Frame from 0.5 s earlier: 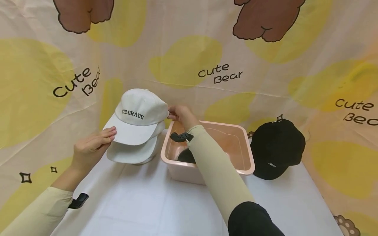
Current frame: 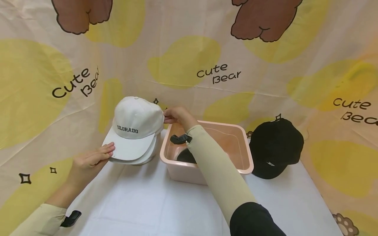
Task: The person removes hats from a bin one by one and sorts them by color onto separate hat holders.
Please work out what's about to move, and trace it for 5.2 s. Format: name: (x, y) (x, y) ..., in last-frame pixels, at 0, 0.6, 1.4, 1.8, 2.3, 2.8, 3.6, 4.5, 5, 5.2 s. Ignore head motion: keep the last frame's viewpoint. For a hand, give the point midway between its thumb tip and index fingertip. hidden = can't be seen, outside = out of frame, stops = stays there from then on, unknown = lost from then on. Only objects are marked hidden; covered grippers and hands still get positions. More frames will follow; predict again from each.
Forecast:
left hand: (109, 155) (109, 150) (112, 157) (110, 158) (113, 157) (120, 153) (142, 148) (174, 140) (184, 137) (189, 139)
right hand: (160, 114) (158, 110) (158, 109) (168, 102) (191, 105) (215, 121) (231, 147) (236, 160) (240, 160) (241, 160)

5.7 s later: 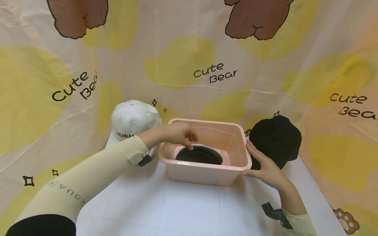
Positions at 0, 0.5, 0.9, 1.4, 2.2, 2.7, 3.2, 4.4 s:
white COLORADO baseball cap: (200, 146) (200, 144) (198, 142) (196, 140) (197, 136) (198, 131) (198, 127) (193, 100)
left hand: (192, 146) (192, 144) (189, 139) (188, 130) (186, 118) (182, 112) (178, 107) (154, 90)

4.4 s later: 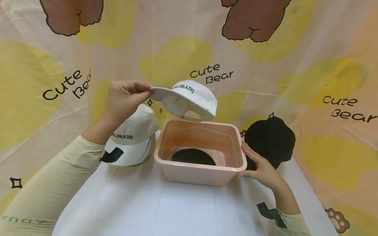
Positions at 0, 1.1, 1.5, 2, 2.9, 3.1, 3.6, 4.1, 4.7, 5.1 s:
white COLORADO baseball cap: (190, 100) (159, 83) (150, 88) (140, 94) (129, 114) (128, 116) (127, 125) (128, 130) stops
left hand: (150, 90) (118, 84) (109, 91) (101, 101) (91, 130) (91, 134) (92, 146) (96, 155) (100, 157) (100, 159)

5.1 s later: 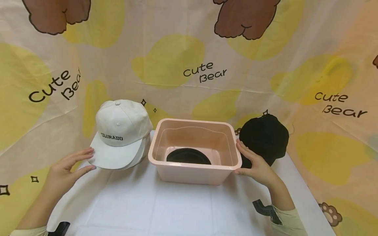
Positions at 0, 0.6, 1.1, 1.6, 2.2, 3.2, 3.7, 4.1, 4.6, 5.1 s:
left hand: (91, 162) (93, 145) (113, 141) (136, 146) (148, 151) (153, 153) stops
right hand: (234, 158) (234, 158) (234, 158) (234, 158) (234, 158) (235, 158) (235, 154) (229, 144) (207, 134) (189, 143)

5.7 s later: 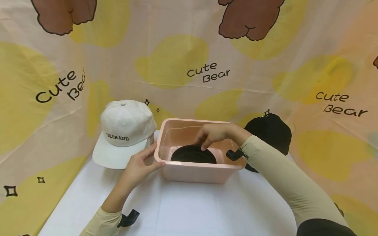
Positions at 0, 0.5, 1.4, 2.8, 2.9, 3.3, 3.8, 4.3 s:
black baseball cap: (193, 153) (193, 151) (196, 139) (215, 114) (218, 112) (229, 107) (244, 103) (260, 98)
right hand: (195, 149) (194, 145) (202, 125) (232, 106) (235, 105) (246, 99) (263, 92) (284, 88)

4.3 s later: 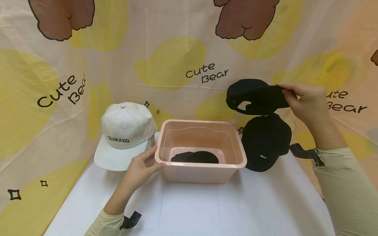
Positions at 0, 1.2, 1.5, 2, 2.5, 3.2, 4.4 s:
black baseball cap: (257, 97) (270, 107) (269, 111) (270, 125) (270, 131) (270, 136) (267, 133)
right hand: (280, 86) (293, 109) (291, 122) (290, 138) (290, 150) (285, 162) (288, 157)

